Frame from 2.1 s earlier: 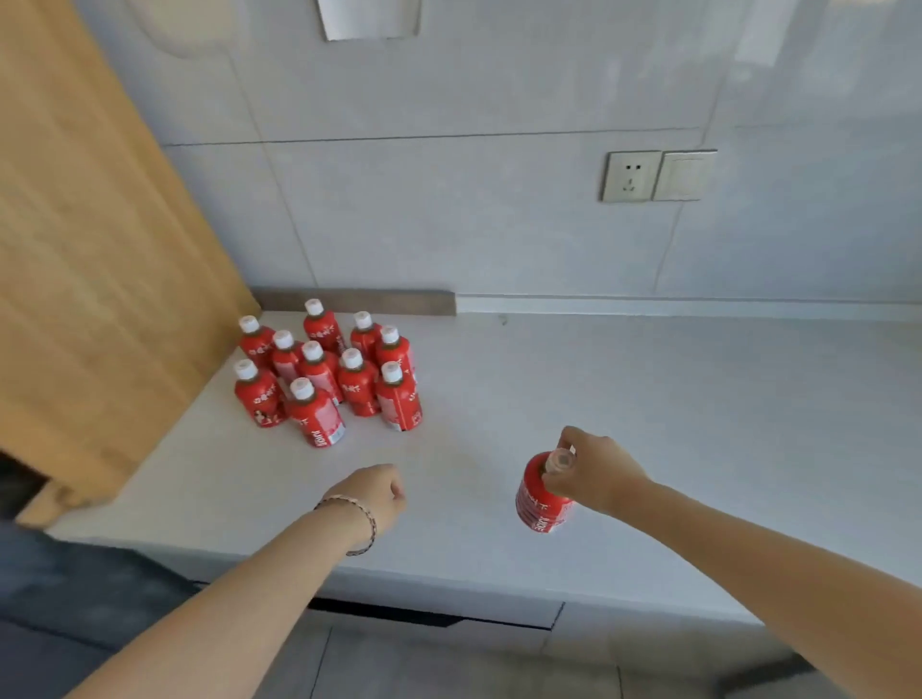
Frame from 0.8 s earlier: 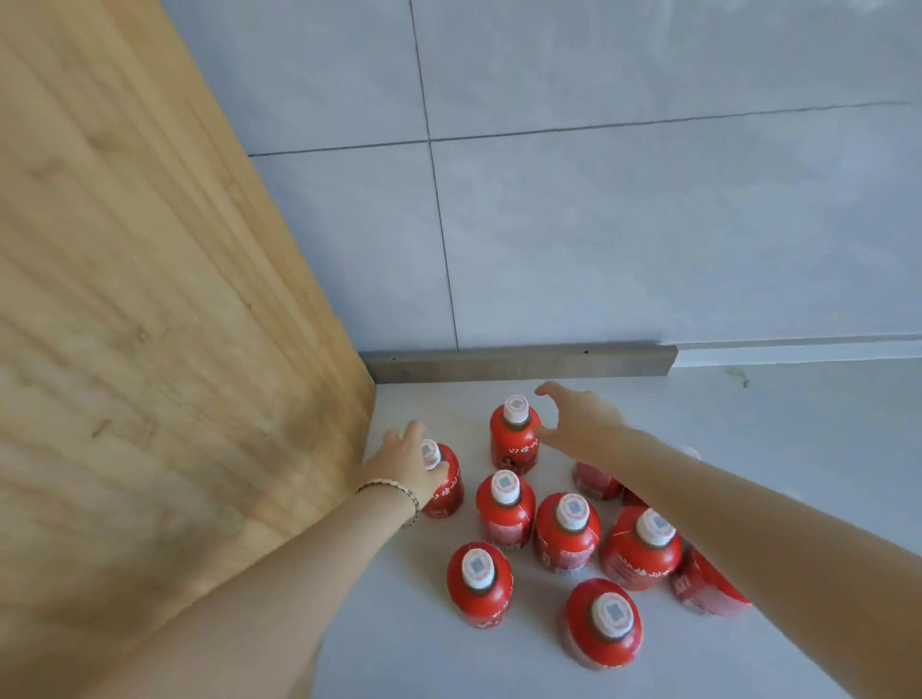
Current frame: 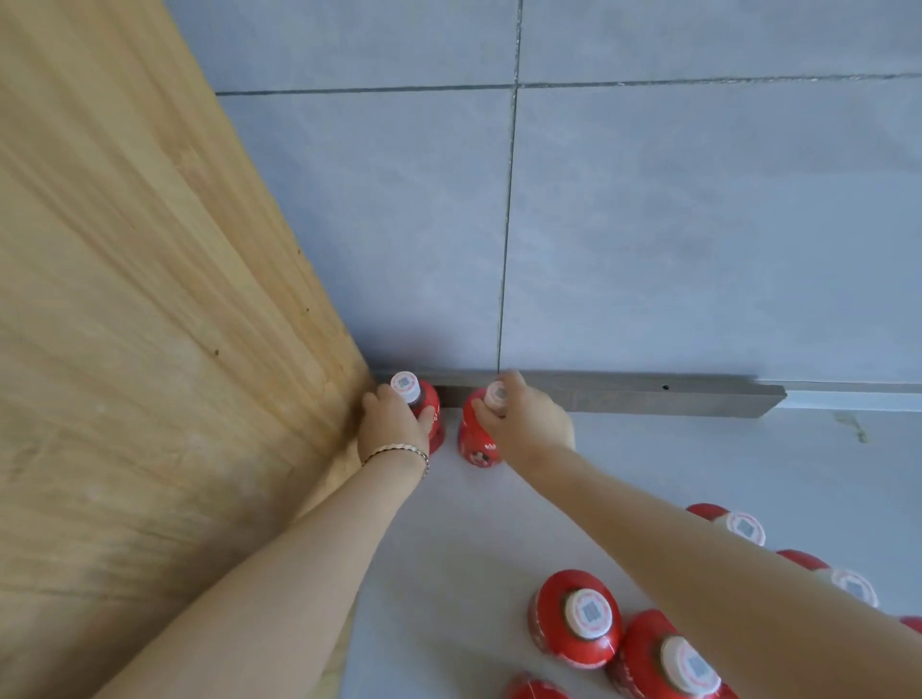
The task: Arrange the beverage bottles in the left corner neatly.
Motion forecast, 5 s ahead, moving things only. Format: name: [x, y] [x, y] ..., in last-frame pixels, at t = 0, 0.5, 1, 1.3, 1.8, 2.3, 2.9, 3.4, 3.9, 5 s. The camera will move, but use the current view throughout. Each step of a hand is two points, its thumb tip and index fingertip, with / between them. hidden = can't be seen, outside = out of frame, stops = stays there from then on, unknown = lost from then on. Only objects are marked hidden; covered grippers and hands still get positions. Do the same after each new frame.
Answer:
red bottle with white cap: [483, 427] [461, 410] [477, 414] [479, 413] [476, 411] [477, 412] [468, 400] stops
red bottle with white cap: [720, 526] [720, 526] [693, 549] [595, 464] [532, 411] stops
red bottle with white cap: [575, 617] [575, 617] [575, 617] [575, 617] [575, 617] [583, 480] [591, 417] stops
red bottle with white cap: [536, 690] [536, 690] [536, 690] [536, 690] [536, 690] [536, 690] [536, 690] outside [425, 494] [398, 448]
red bottle with white cap: [663, 659] [663, 659] [663, 659] [663, 659] [663, 659] [663, 659] [663, 659] [649, 667] [536, 554] [463, 472]
left hand: [429, 407]/[391, 397] [422, 415]/[385, 384] [486, 410]/[465, 362] [487, 412]/[464, 363] [483, 410]/[462, 356] [480, 415]/[465, 357] [482, 415]/[485, 360] outside [435, 480]/[414, 475] [422, 474]/[377, 428]
right hand: [478, 395]/[498, 389] [463, 431]/[474, 383] [693, 533]/[709, 506] [581, 436]/[601, 424] [544, 504]/[543, 462] [579, 455]/[594, 449] [618, 503]/[611, 483] [637, 659]/[652, 610] [522, 532]/[543, 505] [511, 508]/[501, 477]

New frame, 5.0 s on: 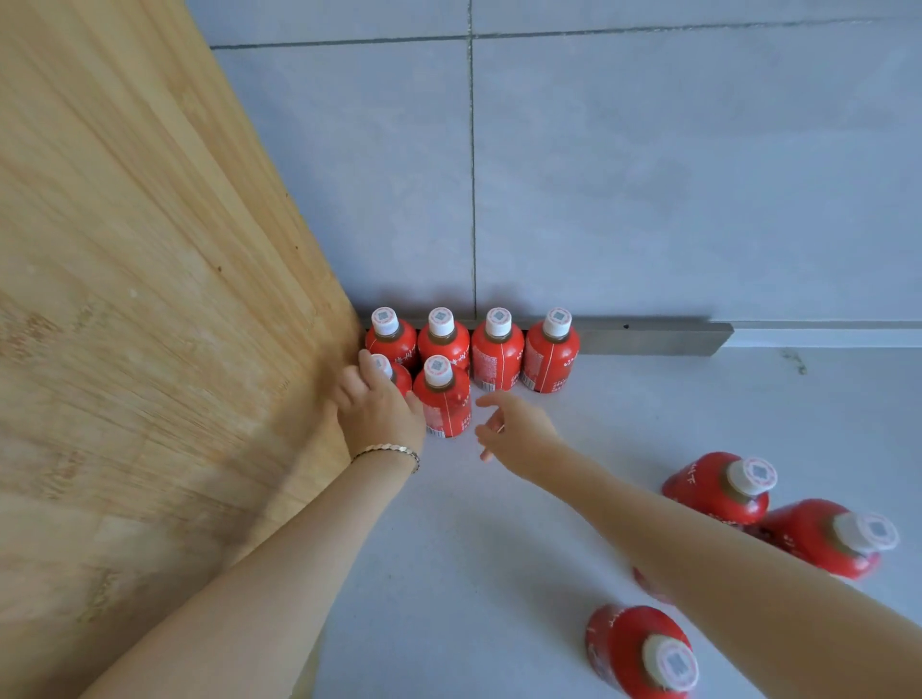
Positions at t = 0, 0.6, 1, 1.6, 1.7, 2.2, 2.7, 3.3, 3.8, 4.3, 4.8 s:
red bottle with white cap: [648, 585] [648, 528] [502, 400] [508, 400] [514, 406] [514, 405] [509, 403] [502, 394] stops
red bottle with white cap: [720, 489] [720, 489] [720, 489] [720, 489] [718, 496] [579, 414] [561, 399] stops
red bottle with white cap: [643, 651] [643, 651] [643, 651] [643, 651] [643, 651] [643, 651] [643, 651] [642, 649] [511, 560] [417, 446] [411, 442]
red bottle with white cap: [790, 603] [790, 603] [790, 603] [790, 603] [790, 603] [790, 603] [790, 603] [801, 621] [672, 625] [483, 466] [468, 448]
left hand: [406, 399]/[366, 360] [457, 386]/[442, 368] [455, 379]/[446, 370] [516, 388]/[493, 355] [536, 406]/[513, 361] [521, 406]/[515, 364] [517, 403]/[511, 361] [717, 655]/[668, 607] [521, 549]/[502, 557] [436, 442]/[391, 433] [435, 438]/[389, 420]
right hand: [483, 424]/[476, 402] [628, 478]/[641, 466] [493, 374]/[513, 367] [648, 448]/[654, 419] [705, 487]/[732, 441] [573, 400]/[586, 380] [551, 419]/[567, 404] [789, 598]/[803, 562] [663, 590]/[680, 569] [471, 448]/[494, 438] [461, 458]/[481, 417]

